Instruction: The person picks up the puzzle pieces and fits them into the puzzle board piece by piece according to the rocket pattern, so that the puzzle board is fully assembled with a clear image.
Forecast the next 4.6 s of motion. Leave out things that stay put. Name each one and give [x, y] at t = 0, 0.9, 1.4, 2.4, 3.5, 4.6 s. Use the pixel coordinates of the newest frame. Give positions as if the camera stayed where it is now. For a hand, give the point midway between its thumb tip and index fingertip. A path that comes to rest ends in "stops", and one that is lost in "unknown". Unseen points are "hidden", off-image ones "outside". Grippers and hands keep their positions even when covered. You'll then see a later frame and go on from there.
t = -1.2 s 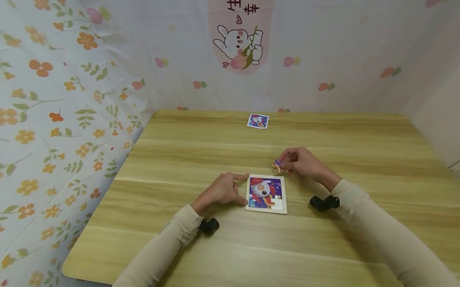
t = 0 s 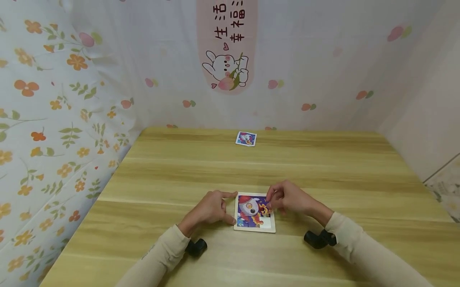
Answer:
purple and orange puzzle piece: [265, 210] [264, 222] stops
right hand: [271, 206] [270, 221] [268, 220] [267, 220] [267, 213] [271, 205]

